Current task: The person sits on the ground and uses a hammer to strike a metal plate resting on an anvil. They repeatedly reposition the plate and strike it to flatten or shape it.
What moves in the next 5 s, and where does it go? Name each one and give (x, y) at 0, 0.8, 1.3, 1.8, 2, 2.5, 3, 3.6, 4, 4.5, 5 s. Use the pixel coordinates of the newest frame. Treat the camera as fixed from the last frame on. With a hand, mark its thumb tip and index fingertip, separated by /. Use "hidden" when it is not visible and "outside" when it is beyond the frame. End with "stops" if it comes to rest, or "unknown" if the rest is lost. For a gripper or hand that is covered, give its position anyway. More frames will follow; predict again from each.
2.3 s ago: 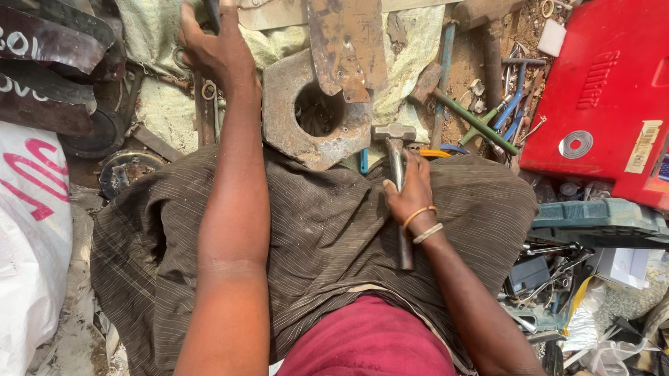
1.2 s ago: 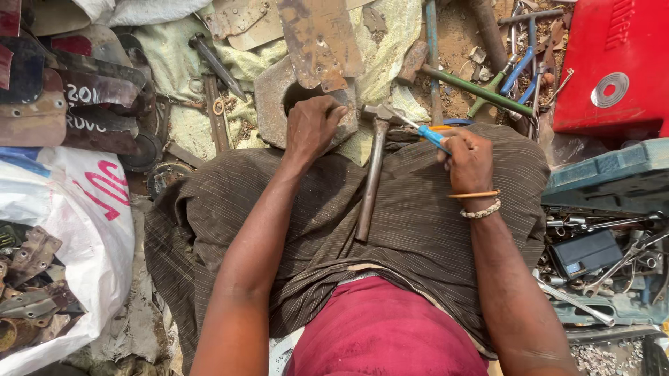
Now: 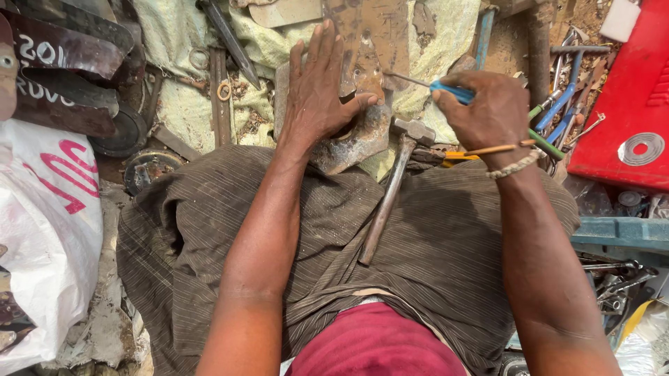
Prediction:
small steel-handled hammer: (392, 186) (392, 186) (392, 186) (392, 186) (392, 186) (392, 186) (392, 186) (392, 186) (401, 164) (402, 171) (414, 176)
blue-handled screwdriver: (434, 86) (428, 90) (428, 81) (439, 77) (425, 85) (417, 91) (408, 97) (449, 107) (439, 98) stops
rusty brown metal blade marked 53: (366, 37) (368, 39) (361, 34) (372, 33) (364, 24) (368, 22) (385, 14) (394, 64) (338, 48) (343, 55) (253, 54)
left hand: (377, 95)/(335, 33) (375, 96)/(337, 38) (375, 91)/(338, 36) (374, 90)/(337, 33) (379, 89)/(340, 29) (373, 83)/(337, 26) (414, 6)/(446, 11) (375, 92)/(361, 95) (285, 73)/(271, 38) (315, 41)/(316, 58) (243, 62)/(218, 57)
right hand: (431, 90)/(438, 83) (429, 93)/(436, 89) (426, 81)/(433, 76) (435, 84)/(439, 80) (421, 84)/(428, 77) (401, 69)/(420, 86) (437, 128)/(434, 112) (472, 141)/(488, 122) (387, 178)/(428, 151) (391, 166)/(392, 166) (401, 172)/(402, 173)

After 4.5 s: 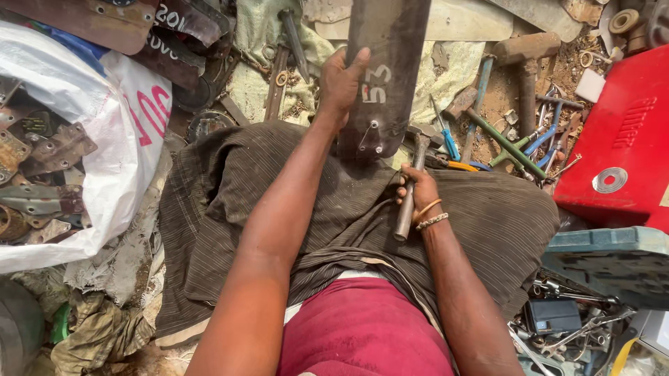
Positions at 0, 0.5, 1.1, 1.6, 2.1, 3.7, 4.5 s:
small steel-handled hammer: (414, 178) (425, 177) (395, 127) (504, 117) (410, 187) (394, 203) (394, 203)
rusty brown metal blade marked 53: (384, 63) (315, 62) (326, 61) (331, 63) (337, 39) hidden hidden
left hand: (367, 48)/(364, 62) (308, 63)/(289, 60) (304, 59)/(270, 51) (300, 52)/(291, 50) (323, 44)/(312, 49) unknown
right hand: (407, 164)/(407, 166) (415, 165)/(415, 168) (380, 139)/(388, 151) (466, 138)/(462, 143) (410, 175)/(404, 181) (405, 173)/(405, 162) (468, 138)/(467, 134)

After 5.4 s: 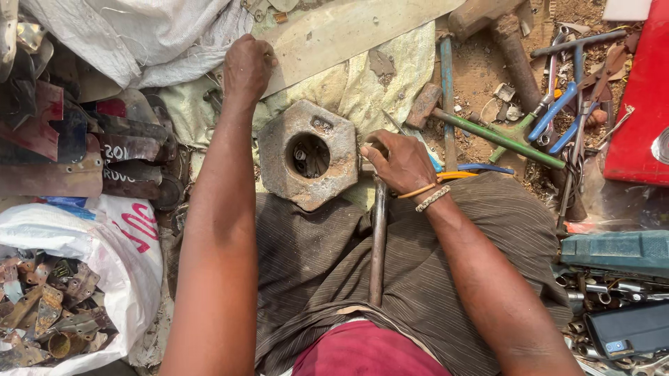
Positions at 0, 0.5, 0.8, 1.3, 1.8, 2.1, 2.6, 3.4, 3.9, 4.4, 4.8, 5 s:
cream metal blade marked 46: (350, 31) (350, 31) (350, 31) (350, 31) (350, 31) (350, 31) (350, 31) (350, 31) (348, 22) (166, 98) (140, 120) (158, 119)
handful of small metal rivets: hidden hidden hidden (408, 117) (417, 110) (408, 112) (410, 115) (423, 115) (424, 119) hidden hidden hidden
left hand: (270, 54)/(268, 56) (359, 17)/(364, 14) (370, 29)/(373, 34) outside outside/(392, 5) (377, 56)/(374, 71) (379, 48)/(379, 53) (373, 80)/(375, 64) (267, 76)/(258, 66) (159, 187)/(173, 189) (190, 221)/(200, 216) (198, 223)/(208, 217)
right hand: (363, 149)/(370, 141) (357, 141)/(364, 132) (392, 100)/(387, 99) (414, 90)/(405, 106) (419, 83)/(413, 98) (414, 86)/(409, 101) (418, 85)/(412, 101) (435, 85)/(421, 97) (423, 99)/(419, 97) (396, 124)/(393, 123) (381, 71)/(384, 69) (378, 57)/(381, 55)

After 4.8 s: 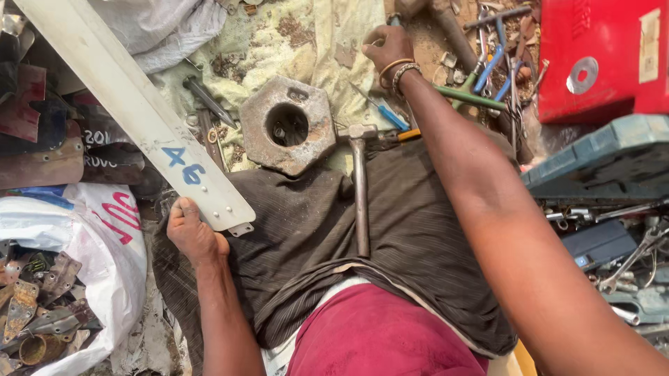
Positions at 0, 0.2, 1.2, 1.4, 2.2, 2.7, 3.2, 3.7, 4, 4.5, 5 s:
small steel-handled hammer: (361, 184) (361, 184) (361, 184) (361, 184) (361, 184) (361, 184) (361, 184) (358, 193) (374, 174) (372, 177) (329, 174)
cream metal blade marked 46: (131, 94) (151, 98) (171, 104) (160, 74) (232, 118) (263, 120) (296, 133) (275, 141) (293, 111) (281, 125) (288, 115)
handful of small metal rivets: hidden hidden (381, 41) (429, 71) hidden hidden hidden hidden hidden hidden hidden
left hand: (186, 199)/(196, 194) (194, 201)/(203, 196) (197, 194)/(205, 189) (197, 182)/(206, 180) (252, 163)/(247, 151) (264, 160)/(259, 155) (311, 314)/(308, 298) (252, 169)/(242, 166) (265, 114)/(258, 115) (262, 115)/(238, 107) (273, 109)/(235, 104)
right hand: (367, 51)/(369, 48) (361, 40)/(364, 37) (377, 25)/(371, 32) (435, 48)/(424, 57) (525, 194)/(522, 184) (317, 166)/(321, 147) (327, 190)/(320, 181) (352, 192)/(362, 147) (362, 178)/(364, 171) (358, 180)/(361, 178) (327, 198)/(340, 200)

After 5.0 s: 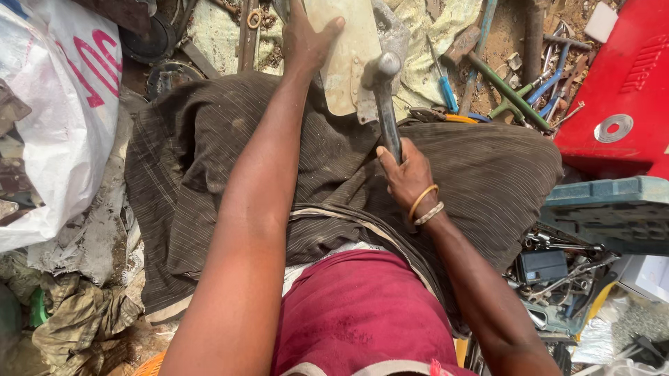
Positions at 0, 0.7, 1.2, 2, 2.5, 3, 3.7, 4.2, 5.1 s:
small steel-handled hammer: (390, 131) (408, 140) (380, 133) (447, 83) (418, 111) (417, 121) (386, 122) (373, 128) (573, 99)
left hand: (340, 31)/outside (334, 22)/outside (331, 30)/(288, 1) (332, 24)/outside (329, 28)/(294, 2) (336, 36)/(299, 9) (336, 27)/(291, 3) (334, 25)/(292, 4) (333, 28)/(290, 10)
right hand: (378, 153)/(386, 161) (394, 144)/(400, 153) (384, 149)/(393, 153) (414, 152)/(428, 158) (396, 155)/(410, 161) (383, 153)/(399, 152) (375, 156)/(389, 156) (372, 148)/(385, 148) (452, 121)/(458, 130)

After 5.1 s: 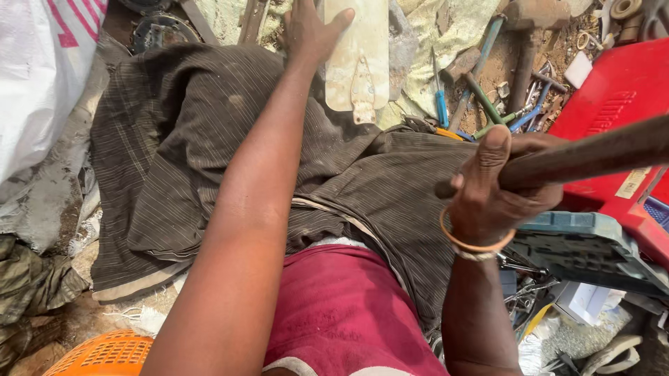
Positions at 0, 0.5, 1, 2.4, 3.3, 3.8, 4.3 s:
small steel-handled hammer: (591, 155) (451, 162) (449, 164) (441, 150) (442, 134) (408, 127) (621, 185)
cream metal blade marked 46: (356, 52) (364, 45) (373, 20) (421, 45) (427, 65) (418, 101) (419, 101)
left hand: (354, 18)/outside (350, 44)/(319, 19) (366, 118)/(356, 125) (321, 95)/(308, 50) (323, 39)/(313, 20) (334, 65)/(310, 23) (333, 58)/(302, 19)
right hand: (471, 147)/(473, 158) (418, 163)/(424, 173) (429, 157)/(428, 163) (412, 157)/(419, 166) (404, 162)/(413, 173) (395, 159)/(393, 175) (532, 188)/(508, 176)

